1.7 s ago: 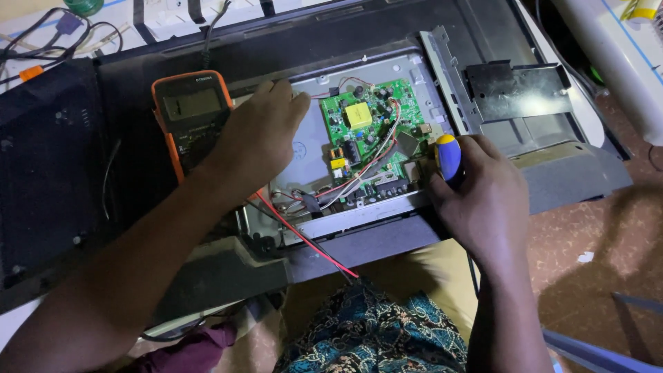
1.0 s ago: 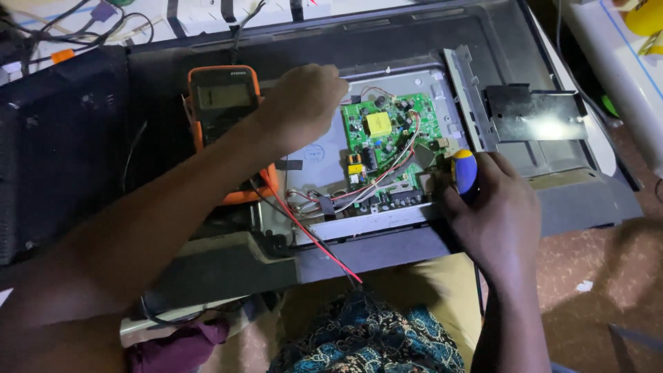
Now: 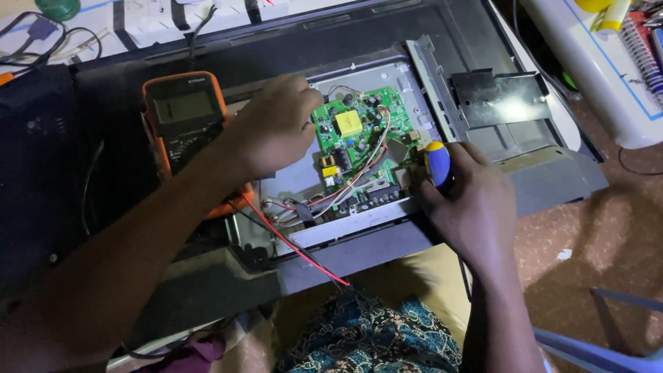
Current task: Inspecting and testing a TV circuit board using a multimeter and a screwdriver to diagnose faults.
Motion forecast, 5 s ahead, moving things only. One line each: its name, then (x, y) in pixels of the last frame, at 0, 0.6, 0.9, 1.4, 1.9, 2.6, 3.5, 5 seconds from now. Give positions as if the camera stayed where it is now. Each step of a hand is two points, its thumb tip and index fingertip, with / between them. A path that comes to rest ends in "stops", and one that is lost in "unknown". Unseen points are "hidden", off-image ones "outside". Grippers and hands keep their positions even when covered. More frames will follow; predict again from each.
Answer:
blue and yellow screwdriver: (439, 172) (453, 167) (452, 167) (547, 211) (526, 287) (539, 309) (457, 81) (453, 65)
green TV circuit board: (365, 146) (367, 144) (370, 148) (370, 151) (373, 150) (381, 146) stops
left hand: (304, 120)/(299, 123) (325, 148)/(331, 100) (328, 152)/(336, 108) (329, 148)/(335, 106) (322, 133)/(338, 103) (378, 274)/(367, 201) (369, 278)/(370, 200) (373, 276)/(375, 198)
right hand: (424, 185)/(443, 180) (430, 176)/(434, 151) (433, 182)/(442, 150) (534, 183)/(520, 174) (515, 307)/(497, 286) (533, 318)/(533, 316) (477, 120)/(466, 77) (484, 118)/(477, 92)

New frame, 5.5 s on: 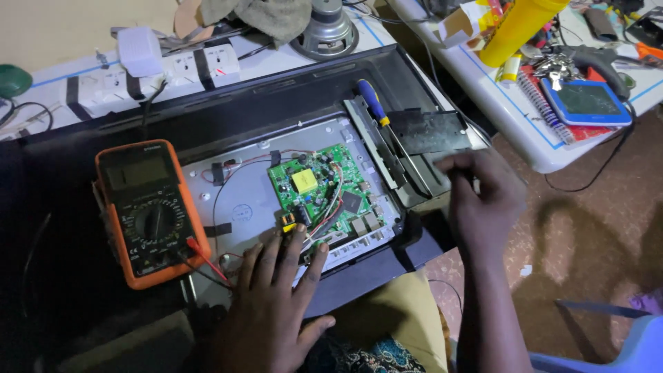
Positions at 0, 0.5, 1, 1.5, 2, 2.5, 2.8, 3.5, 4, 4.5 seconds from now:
blue and yellow screwdriver: (383, 120) (383, 120) (383, 120) (383, 120) (383, 120) (383, 120) (383, 120) (383, 120) (386, 124) (476, 50)
left hand: (333, 323)/(326, 247) (329, 292)/(313, 231) (282, 279)/(237, 225) (306, 287)/(300, 242) (309, 286)/(300, 245) (310, 277)/(301, 238) (311, 277)/(304, 238) (334, 264)/(343, 243) (329, 175)/(322, 189) (328, 154)/(338, 142)
right hand: (458, 179)/(441, 167) (418, 240)/(409, 235) (424, 234)/(430, 207) (411, 224)/(407, 207) (489, 203)/(474, 189) (538, 122)/(542, 113) (540, 117)/(536, 113) (349, 257)/(340, 256) (410, 164)/(406, 155) (453, 125)/(447, 112)

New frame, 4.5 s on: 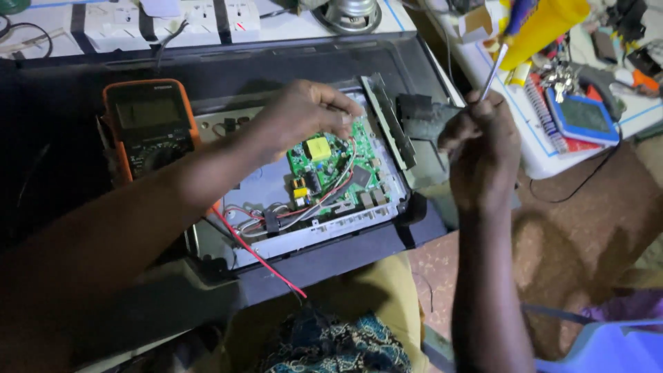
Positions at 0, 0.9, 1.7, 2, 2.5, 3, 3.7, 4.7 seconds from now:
blue and yellow screwdriver: (506, 41) (496, 112) (453, 57) (445, 58) (437, 58) (408, 60) (417, 51) (405, 57)
left hand: (351, 121)/(360, 112) (356, 133)/(362, 124) (328, 121)/(343, 117) stops
right hand: (478, 108)/(473, 95) (424, 116)/(425, 112) (393, 81)/(399, 84) (387, 86)/(392, 84) (381, 85)/(387, 83) (364, 93)/(382, 102) (372, 88)/(370, 81) (369, 85)/(380, 90)

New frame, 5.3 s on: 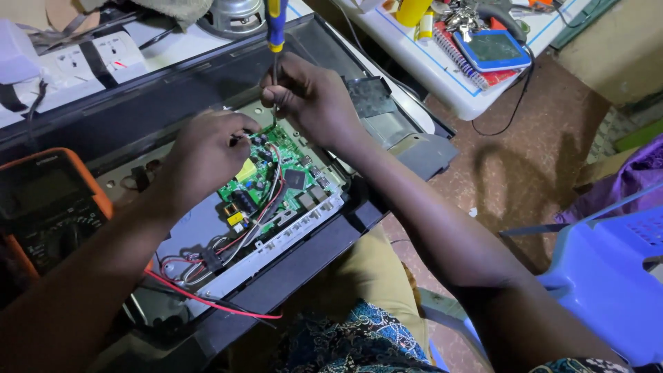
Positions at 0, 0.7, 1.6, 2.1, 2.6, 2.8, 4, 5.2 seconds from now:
blue and yellow screwdriver: (276, 47) (331, 84) (308, 99) stops
left hand: (247, 141)/(256, 127) (242, 140)/(255, 132) (244, 133)/(257, 127) (240, 135)/(260, 135) (238, 134)/(259, 129) (236, 133)/(258, 128) (295, 295)/(236, 267) (301, 299)/(233, 277)
right hand: (258, 91)/(269, 96) (339, 108)/(344, 101) (324, 124)/(315, 103) (334, 116)/(319, 107) (398, 136)/(393, 129) (448, 211)/(451, 206) (412, 271)/(406, 270) unknown

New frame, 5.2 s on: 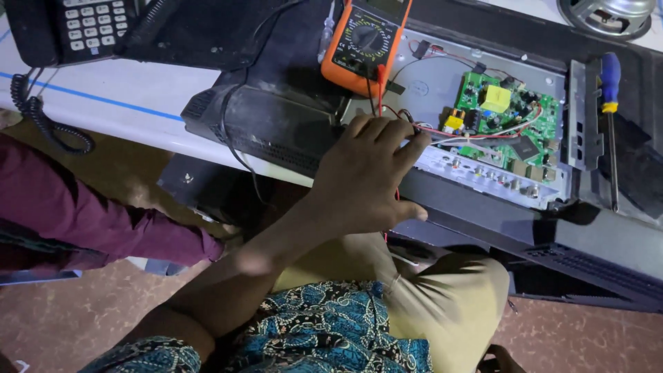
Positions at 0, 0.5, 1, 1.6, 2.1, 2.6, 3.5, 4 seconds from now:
left hand: (427, 221)/(423, 139) (437, 215)/(429, 154) (419, 174)/(431, 154) (442, 206)/(443, 161) (422, 231)/(448, 178) (447, 213)/(445, 176) (452, 235)/(475, 231) (437, 185)/(462, 151)

